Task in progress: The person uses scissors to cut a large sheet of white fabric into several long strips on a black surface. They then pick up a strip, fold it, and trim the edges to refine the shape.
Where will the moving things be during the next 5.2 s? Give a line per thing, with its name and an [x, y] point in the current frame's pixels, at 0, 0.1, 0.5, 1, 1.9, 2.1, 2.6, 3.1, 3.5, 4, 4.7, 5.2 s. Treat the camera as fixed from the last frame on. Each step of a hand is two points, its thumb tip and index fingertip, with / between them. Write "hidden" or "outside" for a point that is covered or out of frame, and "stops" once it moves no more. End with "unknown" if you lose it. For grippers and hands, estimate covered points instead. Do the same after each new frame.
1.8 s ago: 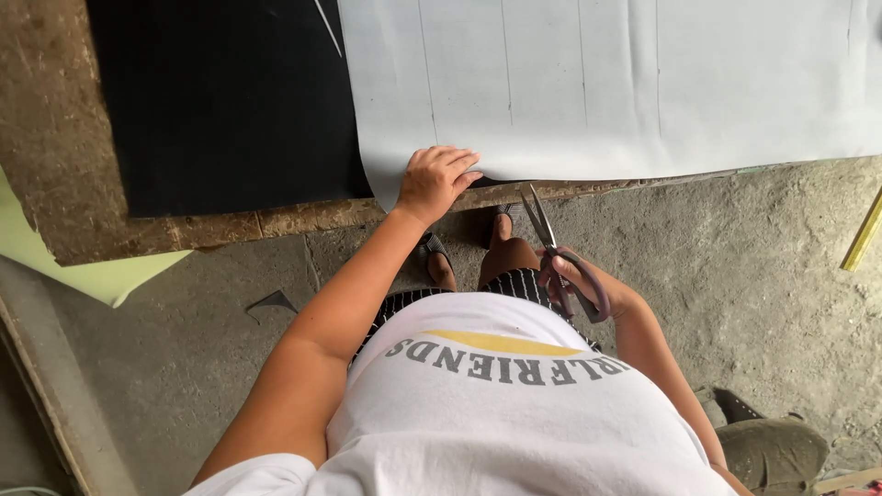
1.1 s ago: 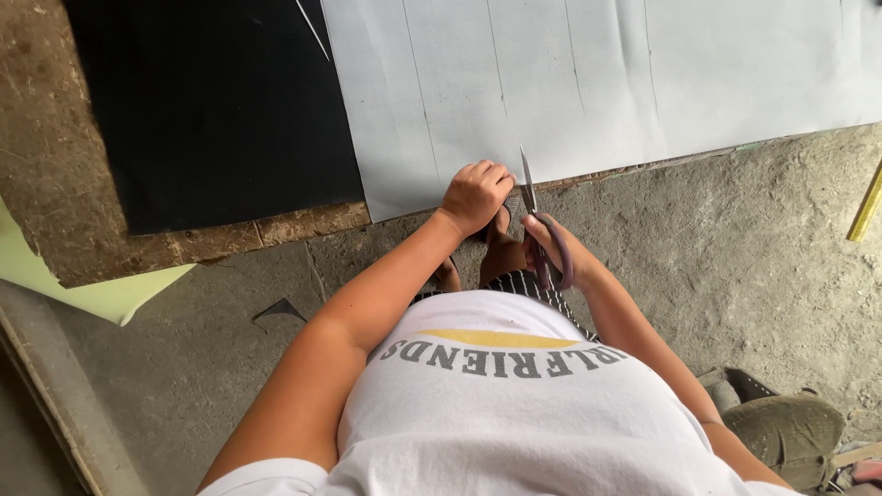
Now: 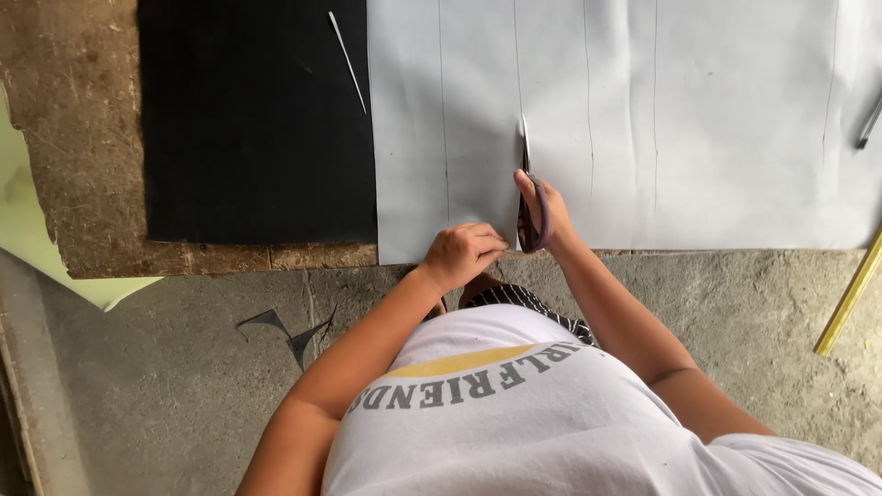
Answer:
scissors with purple handles: [528, 182] [526, 162] [521, 86] outside outside outside outside outside outside outside outside [522, 9]
large white fabric sheet: [627, 124] [627, 114] [611, 65] outside outside outside [619, 184] stops
left hand: [501, 248]/[502, 251] [498, 248]/[499, 251] [470, 248]/[474, 248] [429, 250]/[436, 238] [421, 270]/[428, 256] [442, 260]/[449, 255] [500, 114]/[493, 69] [503, 124]/[494, 80] stops
right hand: [521, 170]/[522, 193] [515, 150]/[519, 178] [508, 68]/[512, 103] outside outside outside outside outside outside outside outside [505, 19]/[510, 28]

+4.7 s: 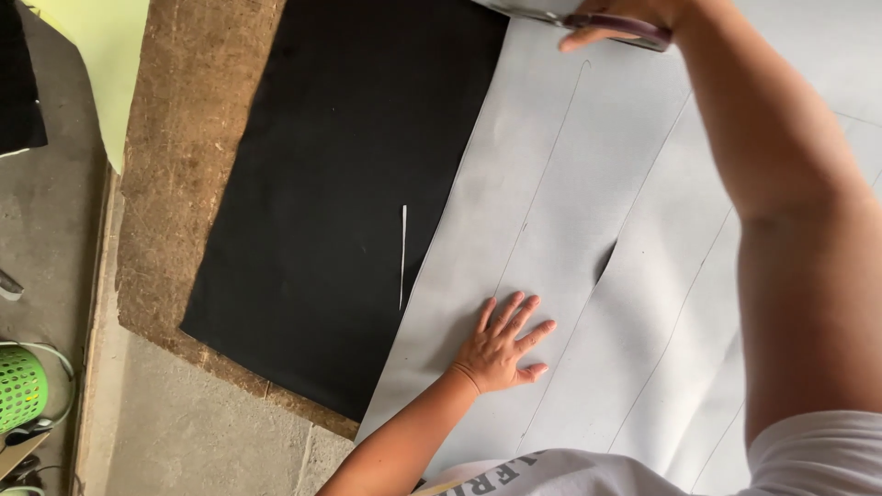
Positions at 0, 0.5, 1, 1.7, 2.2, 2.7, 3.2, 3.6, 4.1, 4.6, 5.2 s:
scissors with purple handles: [576, 22] [601, 315] outside outside outside outside outside [429, 474] [433, 444] [450, 400] [473, 367]
narrow white fabric strip: hidden [466, 280] [414, 379] [391, 408] [387, 404] [386, 414] [381, 415] [368, 418] [355, 418] [350, 416] [410, 340]
narrow white fabric strip: hidden [550, 305] [477, 426] [449, 465] [448, 456] [449, 465] [447, 464] [436, 459] [427, 456] [423, 455] [488, 370]
left hand: [547, 365]/[554, 323] [552, 356]/[561, 317] [401, 438]/[426, 446] [420, 452]/[428, 443] [421, 453]/[430, 454] [426, 463]/[429, 465] [421, 472]/[423, 475] [408, 485]/[406, 484] [391, 491]/[390, 494] outside [436, 447]/[449, 445]
right hand: [560, 46]/[567, 26] [577, 315]/[580, 320] outside/[516, 490] outside outside outside outside/[415, 492] [419, 463]/[422, 471] [418, 435]/[430, 434] [437, 381]/[442, 397] [456, 351]/[471, 363]

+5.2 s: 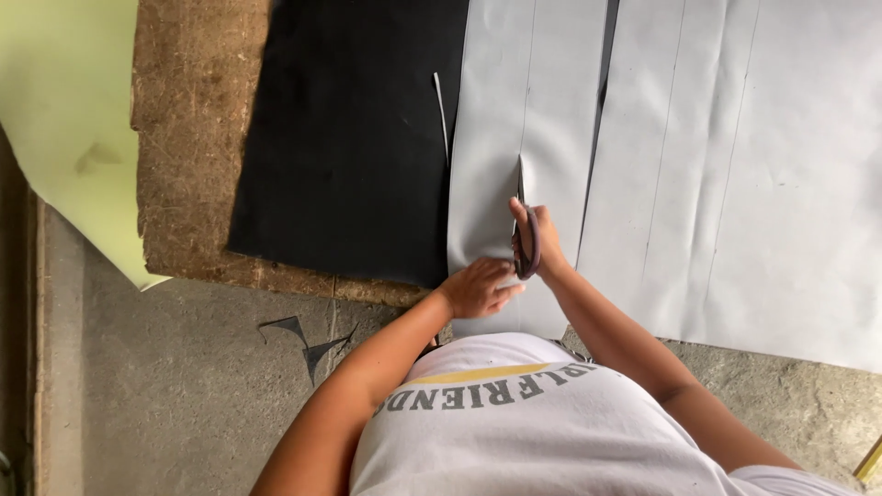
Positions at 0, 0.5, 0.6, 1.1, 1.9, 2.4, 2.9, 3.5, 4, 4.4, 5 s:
scissors with purple handles: [524, 215] [522, 201] [523, 193] [524, 176] [530, 119] [533, 72] [533, 9] outside [646, 290] [653, 379] [706, 416]
narrow white fabric strip: [489, 158] [490, 136] [491, 135] [488, 137] [489, 115] [491, 105] [485, 95] [480, 114] [484, 196] [475, 204] [475, 204]
narrow white fabric strip: [558, 165] [561, 147] [561, 146] [560, 146] [567, 123] [570, 103] [548, 118] [534, 209] stops
left hand: [509, 295]/[521, 288] [509, 308]/[525, 291] [509, 306]/[524, 291] [510, 299]/[524, 292] [510, 295]/[527, 292] [509, 293]/[527, 289] [508, 290]/[525, 282] [503, 309]/[521, 288] [512, 310]/[522, 285] [564, 323]/[561, 303] [658, 342]/[681, 326]
right hand: [509, 198]/[518, 220] [517, 184]/[520, 204] [517, 174]/[518, 197] [516, 159]/[521, 181] [522, 94]/[525, 123] [524, 41]/[531, 74] outside/[529, 13] outside [634, 279]/[641, 284] [636, 380]/[650, 371] [709, 413]/[687, 408]

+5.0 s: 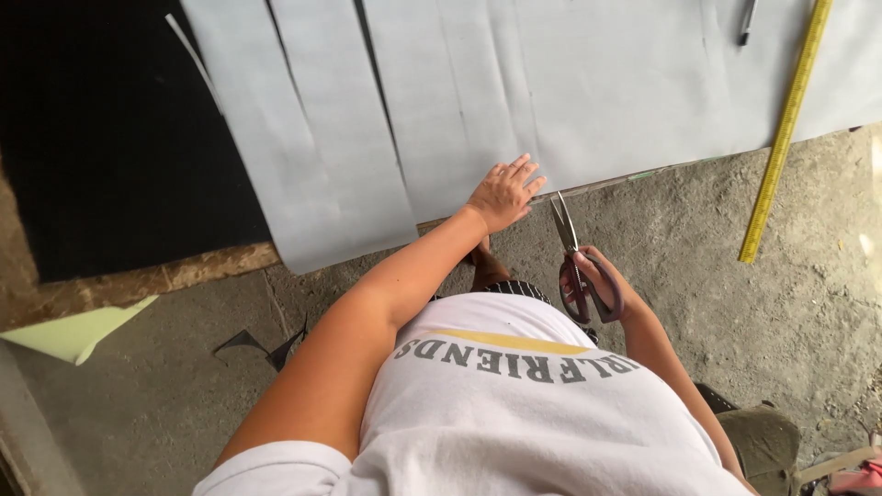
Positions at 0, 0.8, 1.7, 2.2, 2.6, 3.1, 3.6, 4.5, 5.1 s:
scissors with purple handles: [576, 256] [592, 246] [581, 233] [570, 221] [561, 196] [548, 161] [530, 93] outside outside
large white fabric sheet: [620, 90] [612, 98] [618, 91] [620, 84] [623, 74] [613, 57] [607, 19] outside outside
left hand: [528, 207]/[538, 182] [532, 197]/[532, 172] [545, 182]/[541, 185] [545, 185]/[542, 189] [540, 186]/[537, 188] [532, 189]/[528, 194] [523, 188]/[521, 188] [477, 188]/[475, 180] [452, 191]/[449, 184]
right hand: [573, 251]/[563, 257] [595, 235]/[579, 250] [580, 222]/[564, 234] [561, 215]/[554, 222] [550, 187]/[544, 198] [539, 151]/[538, 170] [517, 79]/[521, 103] outside outside

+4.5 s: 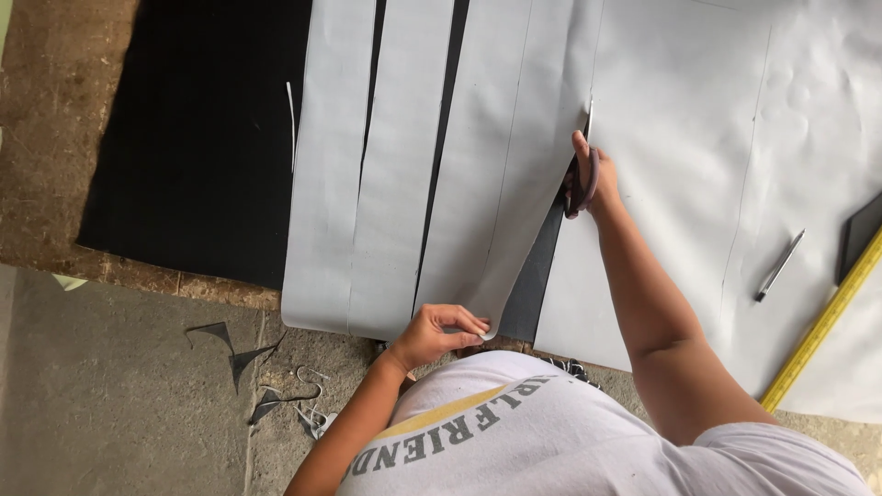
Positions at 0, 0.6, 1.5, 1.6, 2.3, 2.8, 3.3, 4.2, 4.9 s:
scissors with purple handles: [583, 156] [596, 92] [613, 35] [613, 38] [609, 48] [616, 73] [610, 58] [613, 39] [650, 18]
large white fabric sheet: [668, 193] [698, 128] [706, 125] [706, 125] [714, 146] [721, 172] [710, 143] [718, 134] [729, 118]
left hand: [482, 342]/[482, 335] [457, 340]/[457, 333] [530, 332]/[554, 277] [526, 320]/[541, 284] [517, 315]/[530, 298] [479, 336]/[486, 317] [466, 326]/[474, 313] [452, 332]/[460, 335] [543, 218]/[549, 176]
right hand: [575, 130]/[574, 160] [588, 59]/[590, 100] outside/[594, 58] outside/[597, 57] [610, 8]/[594, 52] [613, 37]/[601, 72] [604, 22]/[596, 57] [607, 4]/[606, 45] outside/[631, 30]

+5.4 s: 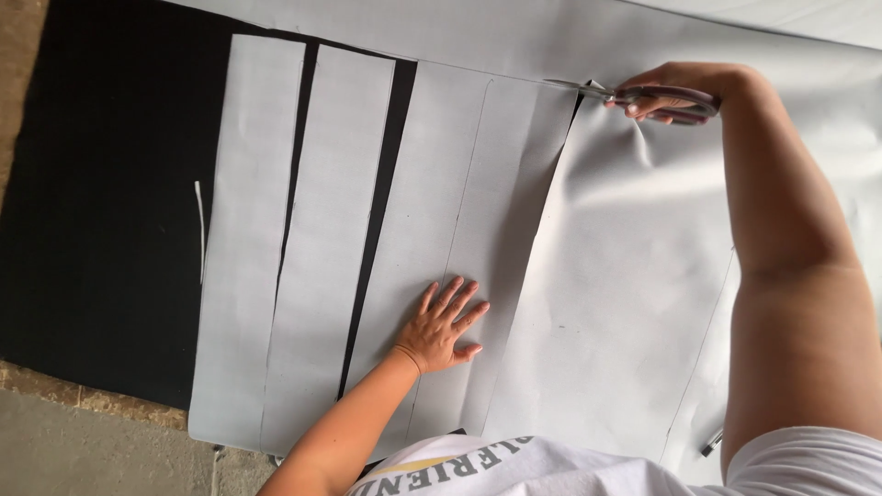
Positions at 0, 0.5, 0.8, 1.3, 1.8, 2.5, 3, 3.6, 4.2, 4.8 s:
scissors with purple handles: [631, 96] [603, 88] [579, 79] [525, 70] [479, 55] [420, 40] [508, 457] outside outside outside
wide white fabric strip: [455, 255] [455, 255] [455, 255] [455, 255] [455, 255] [455, 255] [453, 326] [438, 375] [427, 391] [427, 388]
left hand: [480, 345]/[488, 303] [481, 345]/[489, 302] [482, 346]/[489, 303] [482, 345]/[489, 302] [482, 344]/[488, 301] [484, 345]/[491, 302] [480, 336]/[484, 307] [396, 474]/[411, 462] [386, 485]/[388, 490] [384, 488]/[389, 489]
right hand: [631, 116]/[608, 109] [602, 108]/[599, 112] [578, 97]/[579, 102] [514, 90]/[518, 84] [461, 75]/[470, 70] [399, 69]/[411, 51] [490, 465]/[497, 443] outside outside outside

